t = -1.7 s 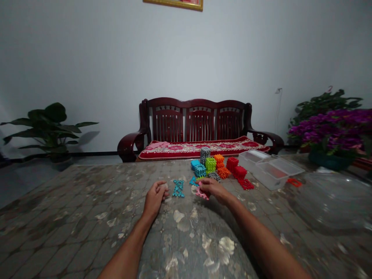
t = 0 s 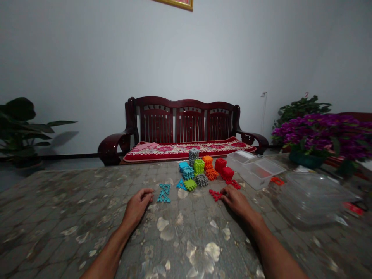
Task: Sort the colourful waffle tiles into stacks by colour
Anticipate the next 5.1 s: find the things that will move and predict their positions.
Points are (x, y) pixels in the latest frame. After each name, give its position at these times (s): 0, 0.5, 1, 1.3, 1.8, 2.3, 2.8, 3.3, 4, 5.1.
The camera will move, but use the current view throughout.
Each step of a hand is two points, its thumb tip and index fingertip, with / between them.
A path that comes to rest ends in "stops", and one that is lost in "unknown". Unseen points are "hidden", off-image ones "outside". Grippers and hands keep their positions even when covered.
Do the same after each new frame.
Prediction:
red triangular waffle tile: (216, 195) (232, 184) stops
teal triangular waffle tile: (163, 198) (163, 198) (163, 198) (163, 198) (163, 198) (163, 201) (174, 193) (170, 199) (168, 198) (162, 210)
teal triangular waffle tile: (165, 188) (165, 188) (165, 188) (165, 188) (165, 188) (165, 188) (165, 188) (165, 188) (165, 188) (163, 197)
right hand: (224, 195)/(222, 195) (239, 186)/(237, 185) (238, 186)/(237, 185) (239, 185)/(234, 183) (189, 207)/(182, 206) (172, 199)/(170, 201) (182, 193)/(181, 197) (176, 201)/(176, 198) (175, 197)/(173, 197) (167, 202)/(165, 200)

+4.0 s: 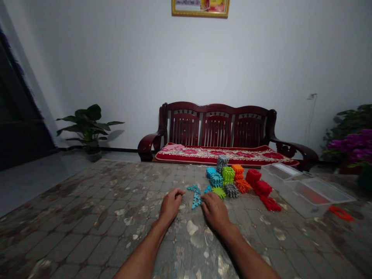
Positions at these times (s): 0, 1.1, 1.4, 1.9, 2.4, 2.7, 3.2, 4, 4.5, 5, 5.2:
teal triangular waffle tile: (196, 201) (191, 213) (193, 210) (195, 207) (193, 210) stops
teal triangular waffle tile: (194, 189) (192, 200) (193, 202) (193, 202) (194, 202) (195, 201) (201, 199) (199, 200) (198, 199) (194, 205) (192, 205)
right hand: (203, 202)/(201, 201) (195, 205)/(193, 203) (195, 214)/(193, 202) (194, 214)/(195, 201) (200, 199)/(195, 192) (200, 201)/(199, 197) (208, 200)/(202, 193) (204, 204)/(199, 201) (206, 201)/(200, 195) (197, 211)/(197, 203) (195, 215)/(196, 205)

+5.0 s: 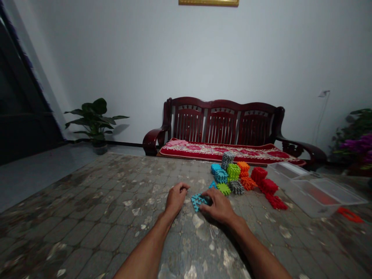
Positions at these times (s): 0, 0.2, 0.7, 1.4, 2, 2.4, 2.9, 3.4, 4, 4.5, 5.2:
teal triangular waffle tile: (197, 206) (197, 205) (192, 199) (193, 196) (198, 196) (199, 195) (196, 191) (204, 189) (211, 183) stops
teal triangular waffle tile: (199, 199) (197, 200) (199, 196) (194, 192) (199, 192) (200, 190) (199, 187) (204, 185) (212, 180) stops
bright blue triangular waffle tile: (213, 186) (213, 186) (213, 186) (213, 186) (213, 185) (210, 190) (211, 192) (211, 192) (210, 198) stops
left hand: (184, 191)/(189, 188) (184, 190)/(189, 188) (184, 190)/(188, 187) (185, 188)/(189, 184) (193, 199)/(197, 192) (190, 197)/(199, 193) (196, 196)/(195, 187) (201, 195)/(203, 189) (208, 188)/(211, 184) (206, 185)/(209, 181) (208, 204)/(210, 196)
right hand: (202, 205)/(201, 198) (200, 209)/(201, 200) (204, 203)/(201, 195) (199, 200)/(197, 196) (211, 193)/(210, 190) (211, 198)/(208, 198) (220, 208)/(214, 207) (213, 206)/(209, 201) (212, 207)/(210, 209) stops

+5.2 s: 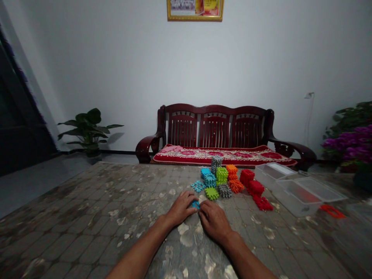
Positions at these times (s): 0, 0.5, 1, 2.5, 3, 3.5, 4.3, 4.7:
bright blue triangular waffle tile: (196, 205) (191, 208) (185, 194) (185, 196) stops
left hand: (196, 209)/(199, 202) (190, 198)/(189, 204) (182, 195)/(185, 188) (178, 201)/(181, 198) (180, 200)/(181, 198) (181, 200)/(181, 192) (182, 199)/(179, 196) (182, 200)/(180, 195)

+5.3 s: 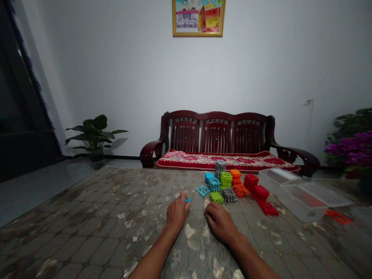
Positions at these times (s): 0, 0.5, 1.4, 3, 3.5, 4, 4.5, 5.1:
bright blue triangular waffle tile: (188, 201) (188, 203) (182, 199) (186, 191) (197, 181) (206, 173) (209, 173) (210, 174)
left hand: (188, 203)/(186, 200) (186, 201)/(185, 201) (181, 202)/(185, 196) (182, 195)/(182, 190) unknown

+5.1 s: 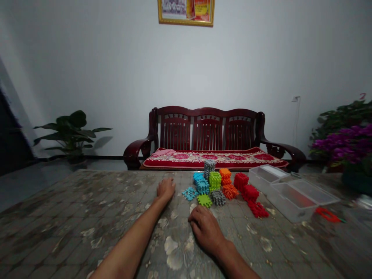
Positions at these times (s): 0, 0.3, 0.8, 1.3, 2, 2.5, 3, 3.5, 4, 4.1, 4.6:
clear plastic container: hidden hidden hidden outside outside outside (337, 232) (171, 250) (176, 240) stops
clear plastic container lid: hidden hidden hidden outside outside outside (338, 218) (171, 242) (175, 232) (173, 233) (203, 214)
left hand: (174, 183)/(174, 180) (168, 194)/(166, 187) (167, 216)/(163, 202) (166, 221)/(163, 207) (163, 221)/(162, 208) (162, 221)/(162, 209) (162, 221)/(162, 210) (149, 207)/(160, 203) (159, 210)/(169, 204) (157, 208)/(170, 207) (163, 214)/(168, 210)
right hand: (194, 223)/(189, 224) (194, 223)/(188, 224) (196, 223)/(191, 225) (194, 222)/(191, 223) (197, 244)/(191, 236) (351, 234)/(351, 216) (328, 234)/(314, 213) (202, 269)/(187, 267) (194, 214)/(188, 208) (183, 216)/(182, 211) (210, 200)/(208, 194)

